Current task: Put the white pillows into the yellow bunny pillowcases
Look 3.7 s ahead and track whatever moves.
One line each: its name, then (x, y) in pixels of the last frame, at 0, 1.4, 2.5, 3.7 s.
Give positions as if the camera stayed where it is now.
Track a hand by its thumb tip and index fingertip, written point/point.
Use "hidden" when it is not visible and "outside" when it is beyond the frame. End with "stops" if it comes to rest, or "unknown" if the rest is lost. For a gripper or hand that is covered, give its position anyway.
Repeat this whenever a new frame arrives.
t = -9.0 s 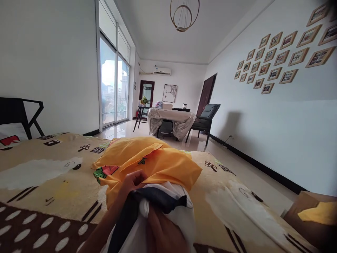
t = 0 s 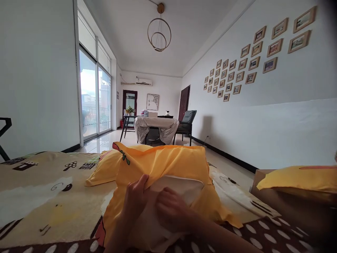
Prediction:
white pillow: (166, 211) hidden (190, 220) (155, 196)
yellow bunny pillowcase: (166, 167) hidden outside (169, 236)

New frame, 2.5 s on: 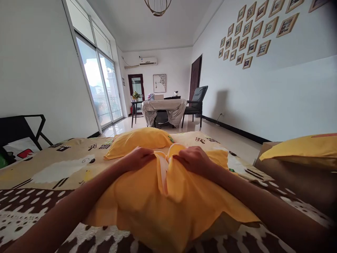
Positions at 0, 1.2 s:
white pillow: (163, 172) (151, 163)
yellow bunny pillowcase: (168, 199) (159, 188)
left hand: (154, 154)/(146, 161) (120, 152)/(121, 155)

